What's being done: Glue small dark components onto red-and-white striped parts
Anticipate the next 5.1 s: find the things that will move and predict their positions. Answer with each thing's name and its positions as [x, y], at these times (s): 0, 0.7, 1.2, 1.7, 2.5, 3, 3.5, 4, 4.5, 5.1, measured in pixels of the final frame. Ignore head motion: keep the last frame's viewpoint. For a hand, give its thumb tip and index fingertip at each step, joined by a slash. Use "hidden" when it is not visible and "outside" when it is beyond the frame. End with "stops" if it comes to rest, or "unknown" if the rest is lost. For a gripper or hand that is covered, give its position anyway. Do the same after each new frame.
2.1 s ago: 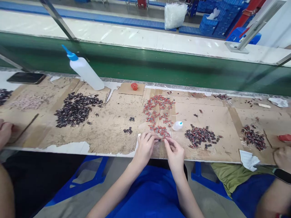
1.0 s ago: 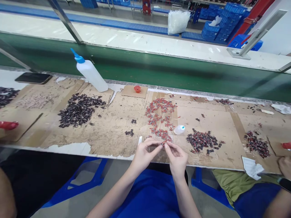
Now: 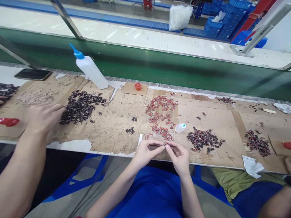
small glue bottle with blue tip: [180, 128] [180, 128] [179, 128] [179, 142] [174, 142] [175, 142] [181, 142] [182, 131] stops
left hand: [166, 147]/[166, 146] [133, 131]/[133, 132] [139, 134]/[141, 134] [157, 144]/[159, 140] [157, 143]/[157, 142] [156, 144]/[157, 143] [156, 144]/[158, 142] [150, 134]/[154, 135] [162, 143]/[166, 143] [157, 142]/[160, 142]
right hand: [165, 146]/[165, 144] [181, 139]/[179, 137] [174, 128]/[180, 124] [177, 141]/[178, 135] [171, 140]/[170, 140] [173, 140]/[171, 140] [180, 139]/[178, 139] [175, 130]/[187, 130] [166, 145]/[161, 144] [166, 144]/[166, 141]

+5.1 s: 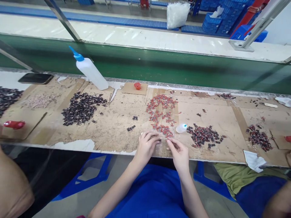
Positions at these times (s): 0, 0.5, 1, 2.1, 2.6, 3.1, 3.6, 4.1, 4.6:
small glue bottle with blue tip: [181, 128] [181, 128] [181, 128] [181, 128] [186, 131] [186, 140] [179, 140] stops
left hand: [158, 140]/[161, 140] [159, 141]/[163, 142] [163, 144]/[165, 143] [135, 128]/[135, 124] [142, 129]/[145, 130] [160, 141]/[163, 139] stops
right hand: [167, 141]/[167, 139] [164, 142]/[164, 143] [165, 142]/[165, 141] [195, 136]/[202, 130] [178, 131]/[185, 130] [184, 138]/[183, 140] [177, 137]/[177, 140] stops

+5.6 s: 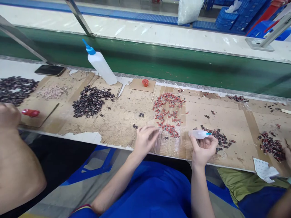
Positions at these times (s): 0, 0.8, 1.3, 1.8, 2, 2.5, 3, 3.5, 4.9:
small glue bottle with blue tip: [199, 134] [192, 130] [192, 130] [192, 130] [192, 130] [192, 130] [192, 130] [192, 130] [196, 145]
small dark component: [166, 138] [166, 138] [166, 138] [166, 138] [168, 139] [169, 141] [171, 143] [173, 144] hidden
left hand: [158, 132]/[160, 130] [147, 122]/[152, 123] [159, 127]/[161, 129] [166, 138]/[169, 137] [166, 138]/[170, 139] [167, 140]/[169, 142] [168, 143]/[170, 143] [172, 146]/[173, 145] [168, 145]/[171, 142]
right hand: [191, 135]/[205, 136] [183, 140]/[185, 140] [174, 141]/[176, 137] [175, 140]/[174, 138] [173, 140]/[171, 140] [171, 142]/[170, 143] [172, 144]/[171, 144] [174, 146]/[174, 144] [193, 142]/[192, 142]

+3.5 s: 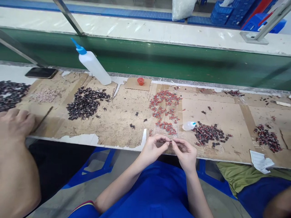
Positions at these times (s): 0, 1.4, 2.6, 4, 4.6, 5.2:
small glue bottle with blue tip: [189, 126] [193, 141] [184, 140] [188, 125] stops
left hand: [170, 143]/[171, 142] [166, 142]/[169, 139] [164, 141]/[166, 141] [152, 130]/[154, 132] [165, 140]/[168, 140] [163, 138]/[167, 138]
right hand: [172, 143]/[171, 141] [190, 138]/[189, 138] [181, 137]/[180, 139] [179, 137]/[188, 134] [167, 141]/[166, 141] [170, 140]/[168, 140]

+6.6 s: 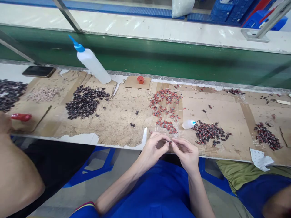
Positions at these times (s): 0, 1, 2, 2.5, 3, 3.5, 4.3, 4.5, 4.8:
small glue bottle with blue tip: [188, 124] [188, 124] [197, 138] [183, 136] [184, 136] [183, 136] [188, 120] stops
left hand: [167, 143]/[171, 143] [132, 125]/[139, 124] [165, 135]/[164, 134] [163, 136]/[165, 128] [164, 136]/[165, 129] [164, 135]/[165, 130] [144, 126]/[147, 124] [151, 129]/[155, 127] [150, 132]/[153, 134]
right hand: [171, 144]/[170, 141] [184, 129]/[193, 121] [195, 136]/[191, 134] [180, 134]/[179, 135] [182, 133]/[180, 135] [180, 133]/[179, 136] [181, 120]/[194, 118] [184, 128]/[208, 121] [180, 137]/[183, 133]

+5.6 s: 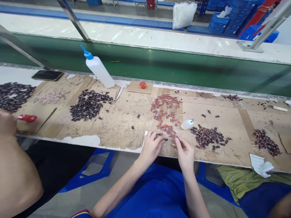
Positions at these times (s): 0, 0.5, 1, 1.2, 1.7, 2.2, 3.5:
red-and-white striped part: [175, 138] [172, 138] [170, 138] [169, 139] [169, 141] [169, 142] hidden
left hand: [163, 140]/[166, 138] [166, 139]/[169, 139] [166, 140]/[169, 140] [165, 141]/[169, 140] [166, 142]/[170, 143] [169, 142]/[170, 142] [131, 126]/[136, 127]
right hand: [176, 139]/[174, 135] [173, 141]/[171, 141] [171, 141]/[169, 139] [171, 142]/[168, 140] [169, 142]/[168, 141] [170, 143]/[169, 140] [182, 128]/[188, 124]

